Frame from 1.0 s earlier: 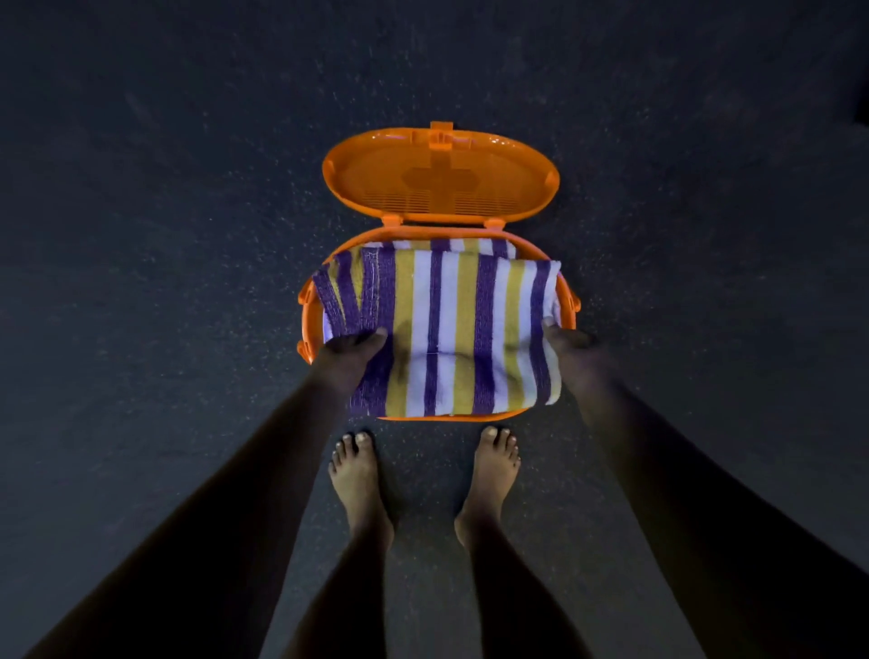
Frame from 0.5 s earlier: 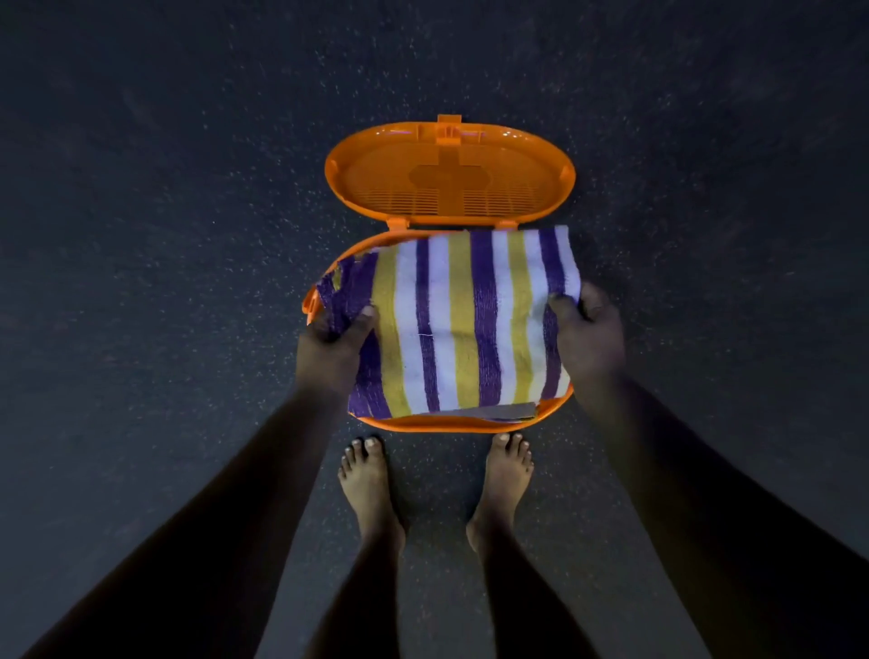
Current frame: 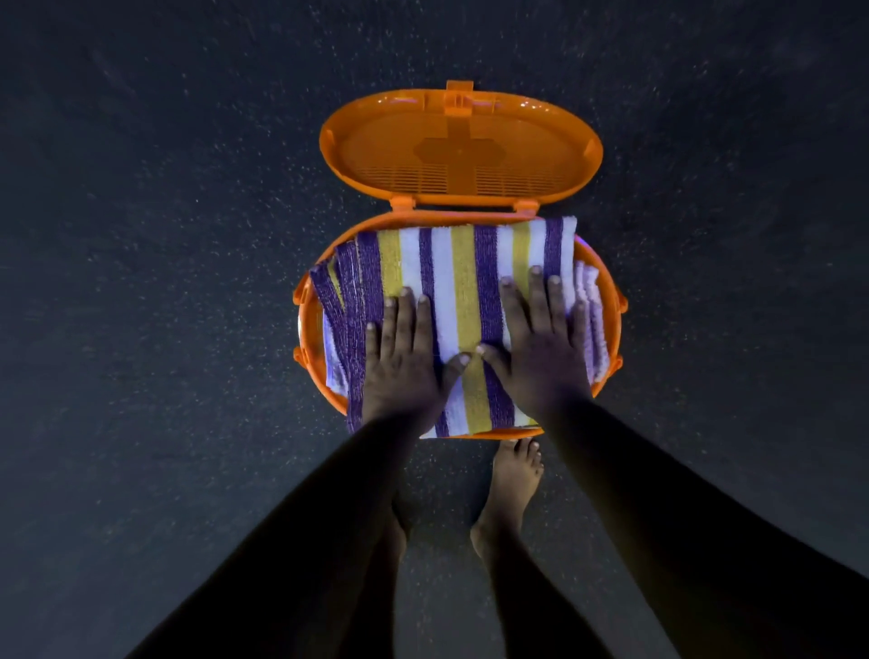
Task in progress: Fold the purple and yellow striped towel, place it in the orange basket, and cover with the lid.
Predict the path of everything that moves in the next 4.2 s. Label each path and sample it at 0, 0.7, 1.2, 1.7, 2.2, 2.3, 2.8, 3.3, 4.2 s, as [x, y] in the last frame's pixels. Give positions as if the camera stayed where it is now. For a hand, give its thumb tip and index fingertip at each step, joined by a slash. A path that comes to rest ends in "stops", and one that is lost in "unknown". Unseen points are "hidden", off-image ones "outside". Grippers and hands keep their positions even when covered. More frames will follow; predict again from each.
orange slotted basket lid: [460, 148] [460, 148] [460, 148] [460, 127] [513, 65] [524, 119] [467, 325] [462, 312] [462, 318]
left hand: [467, 353]/[417, 299] [459, 347]/[418, 282] [395, 180]/[370, 205] [342, 81]/[360, 135] outside/[276, 45] [247, 44]/[273, 97] [424, 430]/[408, 360] [453, 411]/[451, 348] [420, 406]/[395, 338]
right hand: [479, 342]/[511, 282] [478, 337]/[511, 286] [484, 189]/[495, 199] [430, 61]/[440, 109] outside outside/[538, 93] [478, 461]/[445, 492] [470, 443]/[453, 448] [492, 419]/[520, 395]

